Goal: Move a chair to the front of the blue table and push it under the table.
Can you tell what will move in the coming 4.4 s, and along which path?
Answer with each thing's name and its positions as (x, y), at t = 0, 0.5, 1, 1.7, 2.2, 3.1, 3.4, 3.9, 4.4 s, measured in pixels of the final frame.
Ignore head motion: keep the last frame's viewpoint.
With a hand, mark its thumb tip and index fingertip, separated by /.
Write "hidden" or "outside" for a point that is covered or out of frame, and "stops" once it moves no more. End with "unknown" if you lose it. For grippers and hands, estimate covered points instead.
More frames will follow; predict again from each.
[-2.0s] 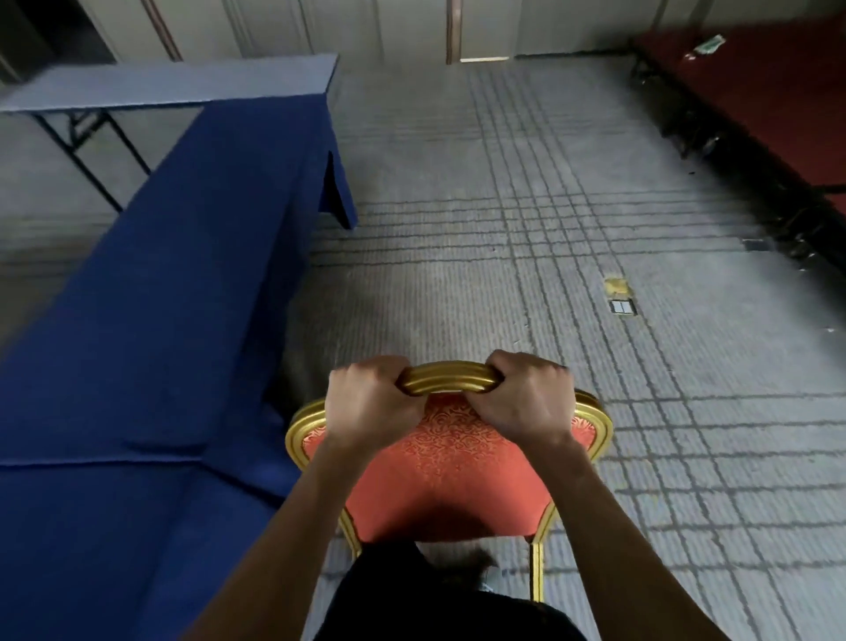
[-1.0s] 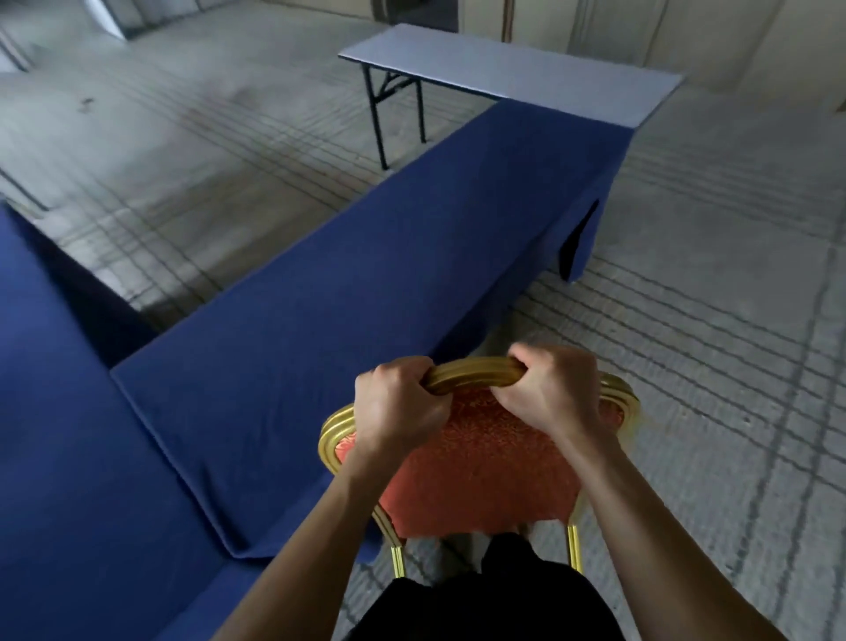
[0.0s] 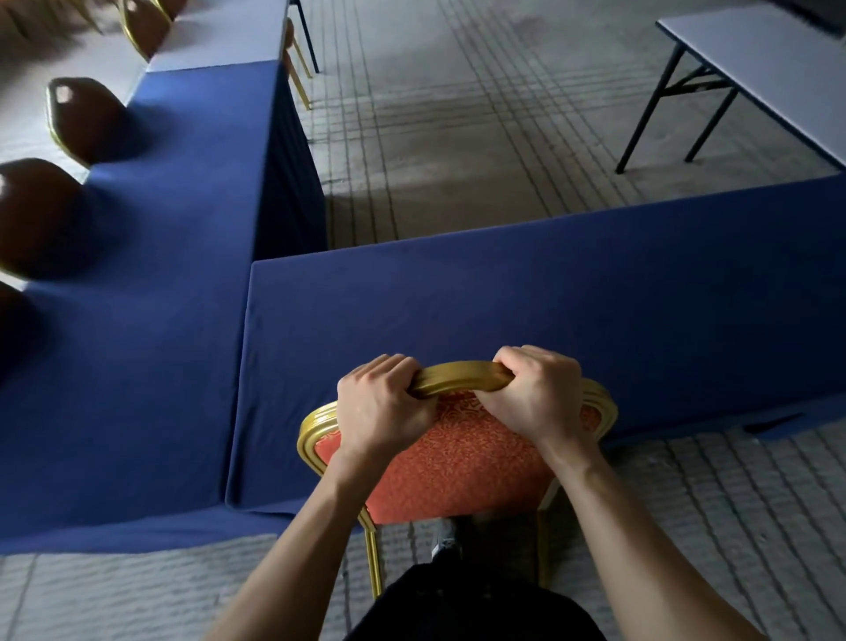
orange banquet chair with gold frame: (456, 456) (482, 505) outside outside outside (495, 587) (476, 513) (473, 523) (438, 572)
left hand: (418, 387)/(408, 396) (445, 460)/(425, 460) (489, 638)/(476, 609) outside outside (454, 548)/(462, 547) (439, 493)/(442, 499) (422, 511)/(437, 510) outside
right hand: (481, 349)/(514, 385) (498, 434)/(522, 452) (508, 636)/(528, 620) outside outside (511, 536)/(503, 532) (492, 478)/(483, 472) (489, 484)/(457, 501) outside

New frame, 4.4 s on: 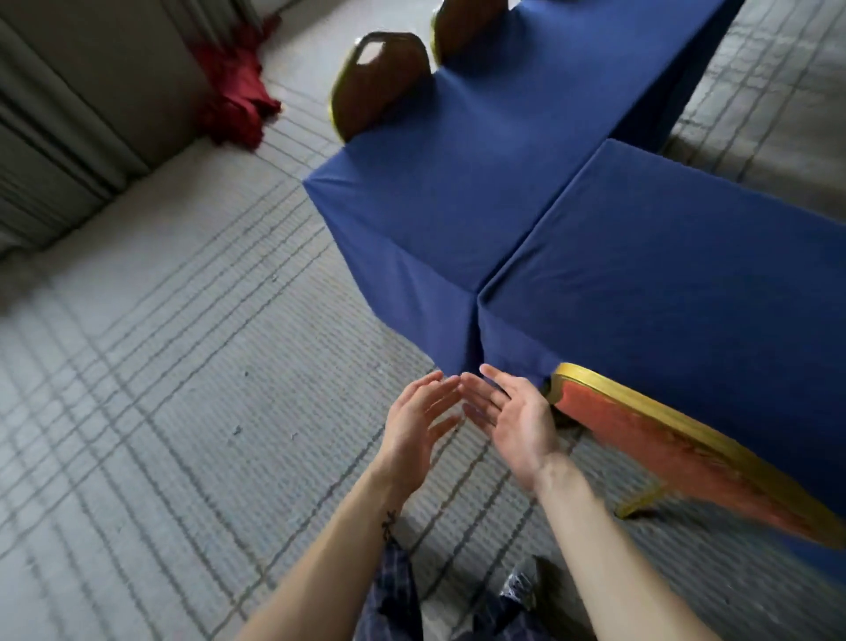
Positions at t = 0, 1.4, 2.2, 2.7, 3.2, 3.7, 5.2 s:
left hand: (441, 387)/(445, 378) (73, 89)/(96, 91) outside outside outside outside outside
right hand: (508, 378)/(478, 369) (136, 71)/(124, 76) outside outside outside outside outside

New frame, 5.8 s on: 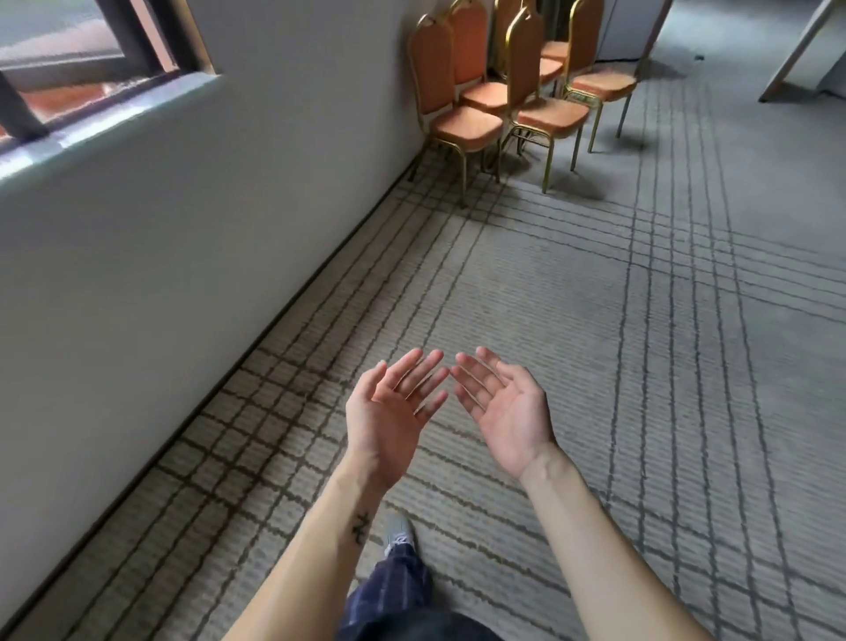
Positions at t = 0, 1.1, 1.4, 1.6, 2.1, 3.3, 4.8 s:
left hand: (392, 363)/(428, 354) (429, 81)/(443, 86) (424, 45)/(438, 49) (418, 25)/(432, 30) (411, 13)/(421, 19) outside outside
right hand: (500, 363)/(475, 350) (479, 86)/(467, 86) (465, 50)/(456, 51) (461, 34)/(454, 36) (439, 13)/(433, 15) outside (452, 1)/(458, 4)

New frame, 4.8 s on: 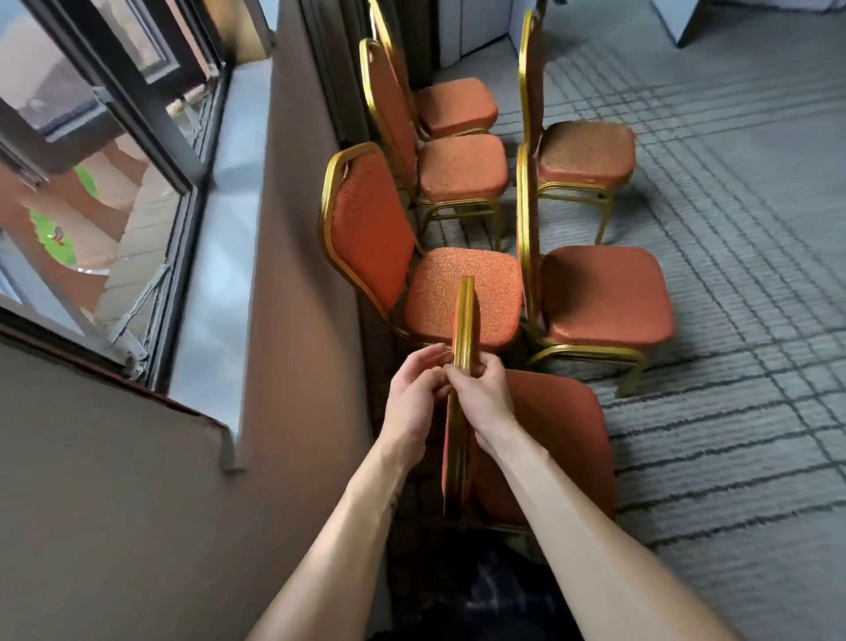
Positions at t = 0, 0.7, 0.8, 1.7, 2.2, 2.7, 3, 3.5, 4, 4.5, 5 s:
orange banquet chair with gold frame: (492, 430) (547, 432) (556, 431) (562, 432) (597, 454) (590, 452) (583, 443) (582, 460) (581, 460) (622, 463) (715, 540)
left hand: (437, 374)/(448, 351) (583, 332)/(621, 311) (588, 330)/(626, 307) (651, 325)/(667, 319) (735, 347)/(733, 329) (713, 340)/(708, 332) (701, 345)/(696, 333) (700, 338)/(691, 330) (725, 340)/(707, 330) outside/(833, 359) outside
right hand: (443, 368)/(457, 356) (597, 329)/(616, 335) (604, 324)/(628, 331) (659, 364)/(685, 373) (741, 367)/(770, 390) (741, 381)/(744, 396) (711, 391)/(726, 400) (719, 400)/(729, 407) (731, 396)/(744, 415) outside outside

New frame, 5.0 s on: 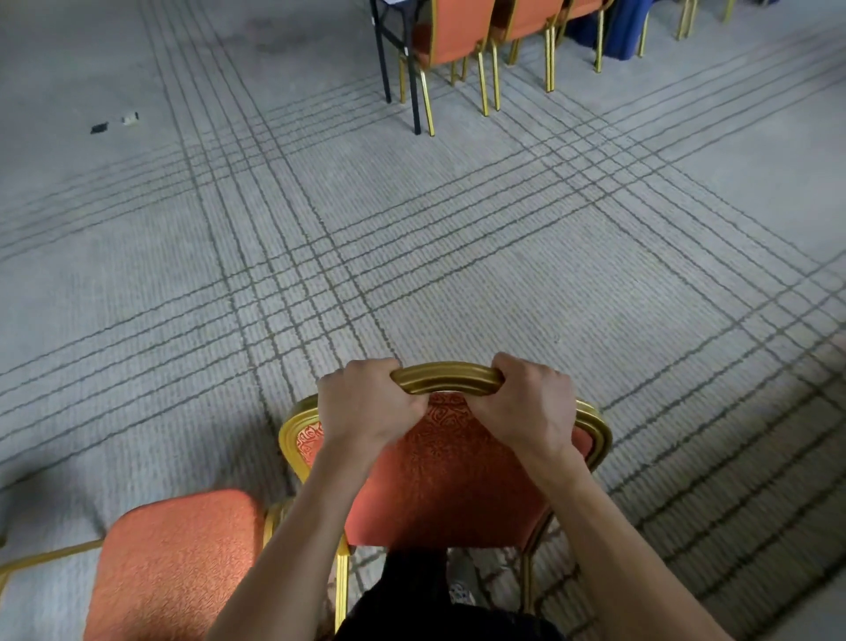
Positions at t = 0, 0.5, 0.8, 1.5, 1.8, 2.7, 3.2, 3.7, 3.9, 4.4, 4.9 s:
orange banquet chair with gold frame: (446, 469) (497, 263) (550, 185) (663, 62) (692, 18) outside outside outside outside outside outside
left hand: (420, 386)/(389, 399) (483, 206)/(460, 206) (543, 139)/(526, 133) (656, 36)/(642, 24) outside outside outside outside outside outside outside
right hand: (464, 379)/(503, 394) (536, 196)/(561, 209) (595, 135)/(617, 148) (700, 24)/(716, 32) outside outside outside outside outside outside outside

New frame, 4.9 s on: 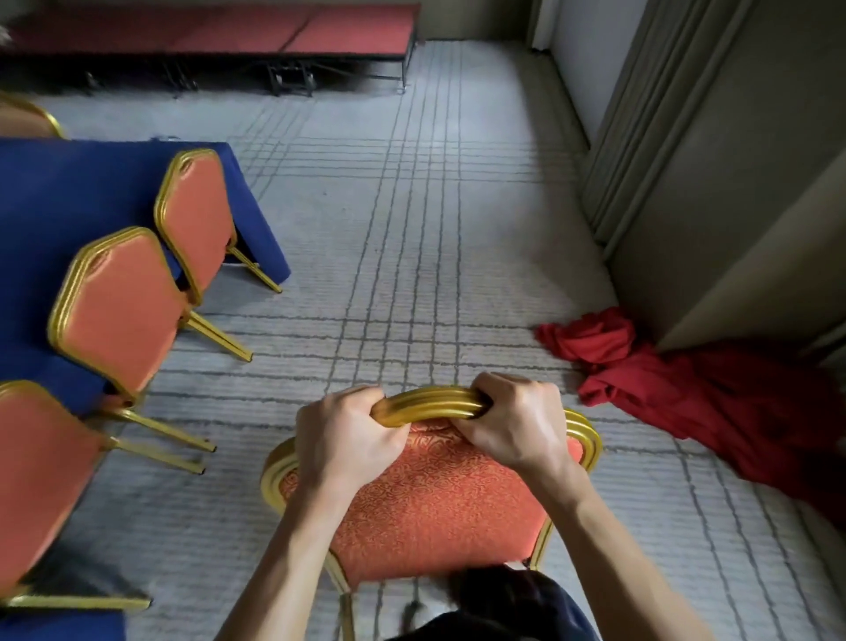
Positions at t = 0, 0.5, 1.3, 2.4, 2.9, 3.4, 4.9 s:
orange banquet chair with gold frame: (436, 500) (424, 245) (362, 109) (296, 42) (255, 16) (220, 7) (45, 6)
left hand: (399, 423)/(369, 427) (396, 221)/(380, 214) (347, 92)/(332, 85) (278, 27)/(270, 32) (236, 5)/(229, 6) (197, 1)/(192, 0) outside
right hand: (458, 407)/(488, 409) (435, 202)/(451, 203) (371, 86)/(383, 87) (292, 22)/(301, 25) outside outside (26, 3)/outside

